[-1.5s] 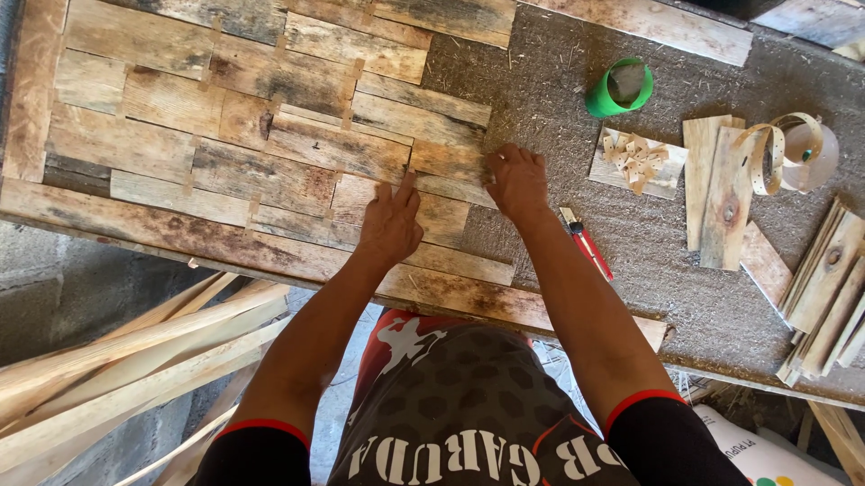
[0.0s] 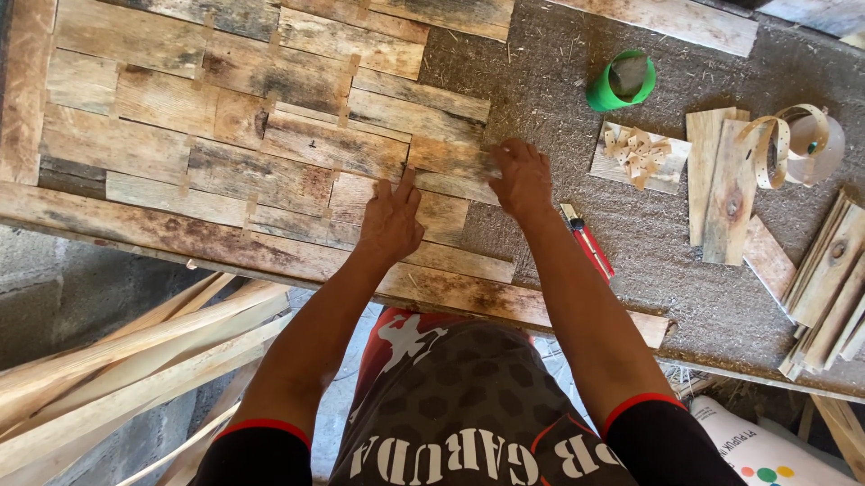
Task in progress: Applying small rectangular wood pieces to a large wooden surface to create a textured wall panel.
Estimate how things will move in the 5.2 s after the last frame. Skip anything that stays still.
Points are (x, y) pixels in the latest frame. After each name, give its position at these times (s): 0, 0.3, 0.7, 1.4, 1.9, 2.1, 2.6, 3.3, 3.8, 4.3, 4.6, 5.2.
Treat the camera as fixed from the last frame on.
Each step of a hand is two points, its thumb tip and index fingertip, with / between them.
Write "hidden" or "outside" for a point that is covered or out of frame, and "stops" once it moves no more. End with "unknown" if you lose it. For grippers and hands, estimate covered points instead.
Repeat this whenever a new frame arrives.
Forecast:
left hand: (422, 230)/(408, 188) (417, 224)/(409, 188) (416, 223)/(409, 189) (417, 224)/(409, 192) (416, 226)/(408, 194) (416, 224)/(409, 190) (416, 228)/(426, 189) stops
right hand: (491, 184)/(492, 151) (536, 202)/(541, 191) (526, 217)/(536, 201) (527, 213)/(539, 196) (526, 213)/(540, 193) (524, 215)/(539, 193) (521, 215)/(532, 195) (523, 215)/(529, 197) (523, 215)/(528, 197) (520, 216)/(525, 198) (532, 204)/(535, 189) (506, 192)/(510, 161)

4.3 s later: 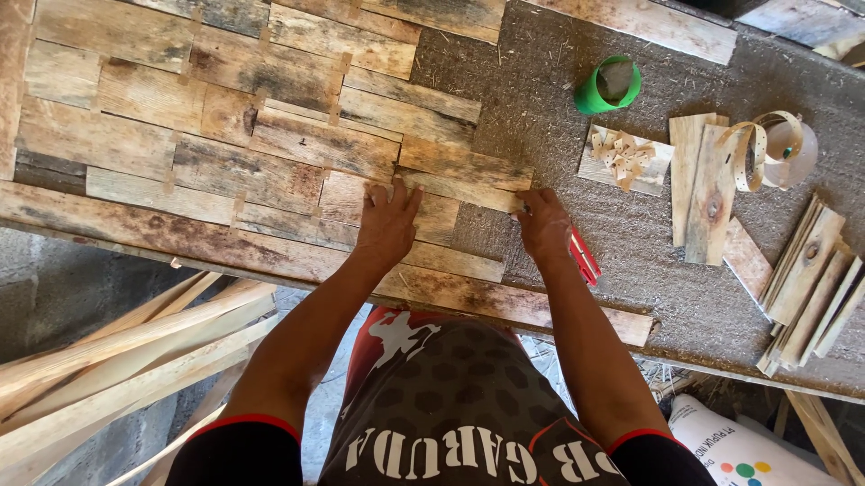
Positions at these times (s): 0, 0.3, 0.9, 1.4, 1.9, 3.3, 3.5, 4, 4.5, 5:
brown wood veneer strip with dark stains: (465, 163) (465, 164) (463, 161) (464, 159) (504, 133) (513, 146) (518, 144) (527, 184) (531, 137) (516, 123)
red utility knife: (582, 252) (582, 252) (582, 252) hidden hidden (576, 238) (579, 233) (603, 160) (570, 151) (576, 154)
left hand: (412, 227)/(418, 186) (413, 227)/(417, 184) (413, 226)/(417, 183) (410, 222)/(418, 183) (401, 202)/(414, 164) (494, 171)/(496, 159) (503, 167)/(502, 136) (515, 168)/(522, 178) (517, 162)/(516, 163) (508, 127)/(504, 127)
right hand: (515, 214)/(520, 197) (526, 203)/(529, 188) (500, 190)/(505, 159) (501, 179)/(510, 161) (536, 177)/(538, 173) (569, 254)/(585, 244) (580, 256)/(587, 249) (556, 196)/(572, 170) (537, 179)/(536, 180) (562, 188)/(566, 156)

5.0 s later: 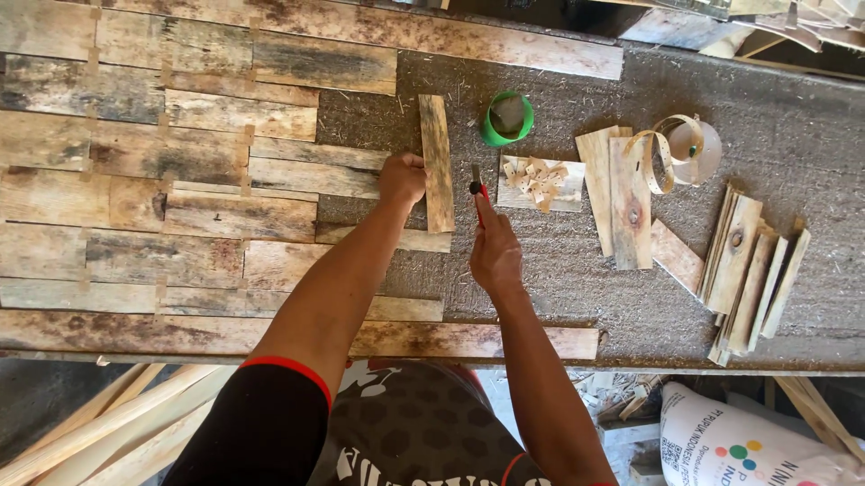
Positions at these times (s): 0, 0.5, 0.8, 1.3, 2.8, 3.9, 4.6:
red utility knife: (481, 197) (459, 159) (453, 144) (452, 147) (454, 176) (455, 206) (457, 222)
left hand: (429, 169)/(427, 169) (435, 230)/(440, 175) stops
right hand: (482, 226)/(479, 195) (463, 194)/(470, 149) (460, 188)/(466, 136) (456, 192)/(462, 140) (459, 229)/(466, 177) (462, 264)/(464, 208) (463, 279)/(464, 224)

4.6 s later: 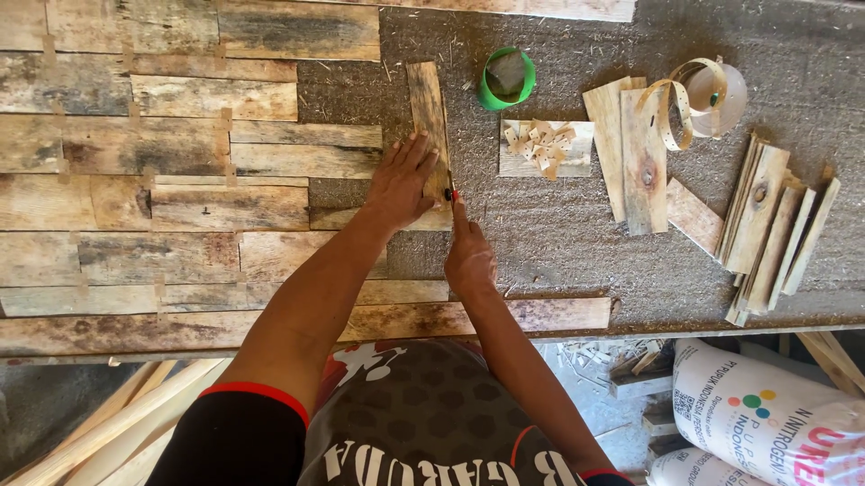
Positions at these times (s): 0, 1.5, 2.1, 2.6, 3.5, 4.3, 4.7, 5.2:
brown wood veneer strip with dark stains: (430, 127) (431, 113) (432, 112) (430, 113) (438, 142) (438, 142) (436, 142) (435, 135)
red utility knife: (456, 197) (464, 188) (469, 202) (470, 215) hidden (508, 257) stops
left hand: (436, 204)/(434, 149) (442, 191)/(441, 151) (439, 189)/(441, 152) (435, 187)/(441, 151) (392, 362)/(401, 331) (288, 293)/(287, 267) outside/(326, 463) (339, 366)/(333, 332)
right hand: (465, 257)/(463, 199) (483, 241)/(472, 190) (487, 259)/(475, 206) (484, 265)/(476, 217) (469, 181)/(472, 180) (578, 237)/(569, 240) (452, 179)/(473, 161) (455, 169)/(462, 169)

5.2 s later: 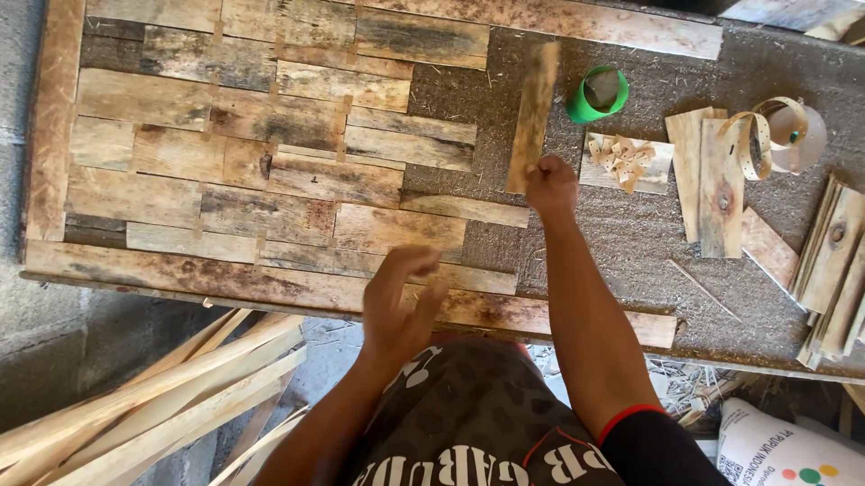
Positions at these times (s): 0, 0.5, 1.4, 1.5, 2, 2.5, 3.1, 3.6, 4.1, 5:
brown wood veneer strip with dark stains: (534, 117) (506, 182) (463, 173) (460, 173) (460, 171) (459, 173) (461, 173) (465, 173) stops
left hand: (442, 280)/(436, 256) (437, 213)/(435, 195) (390, 194)/(397, 175) (391, 193)/(397, 175) (393, 195)/(403, 175) (390, 197)/(403, 176) (392, 199)/(403, 177) (390, 198)/(404, 175) (389, 199)/(405, 175) (416, 197)/(408, 175)
right hand: (530, 170)/(535, 171) (475, 214)/(474, 218) (533, 184)/(534, 185) (533, 184)/(532, 186) (528, 184)/(531, 185) (525, 187)/(541, 187) (523, 184)/(541, 180) (541, 184)/(539, 179) (538, 183)/(540, 178) (546, 191)/(551, 176)

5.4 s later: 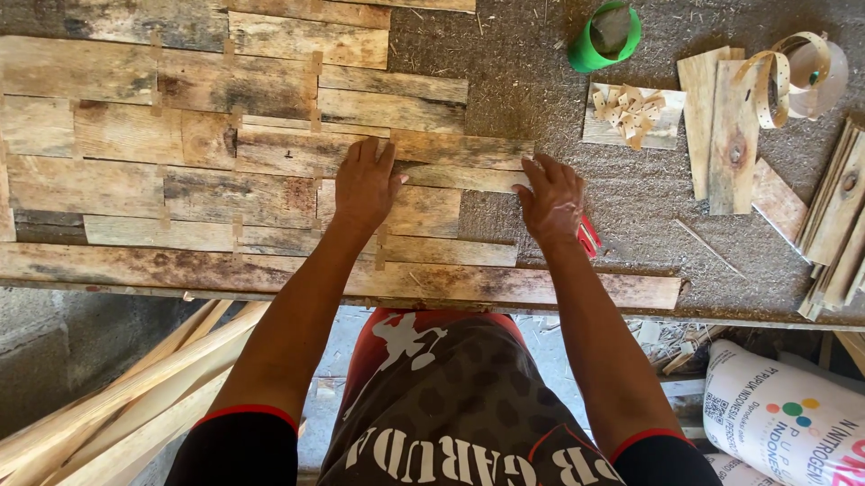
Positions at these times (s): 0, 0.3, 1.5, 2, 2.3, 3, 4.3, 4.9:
left hand: (404, 178)/(391, 145) (450, 214)/(433, 171) (458, 219)/(442, 180) (453, 218)/(439, 180) (453, 218)/(439, 180) (451, 220)/(434, 179) (451, 298)/(449, 270) (465, 296)/(457, 269)
right hand: (515, 188)/(526, 163) (505, 198)/(516, 166) (508, 197)/(512, 168) (508, 197)/(515, 164) (523, 202)/(538, 167) (566, 248)/(593, 222) (617, 190)/(616, 187) (610, 131)/(623, 130)

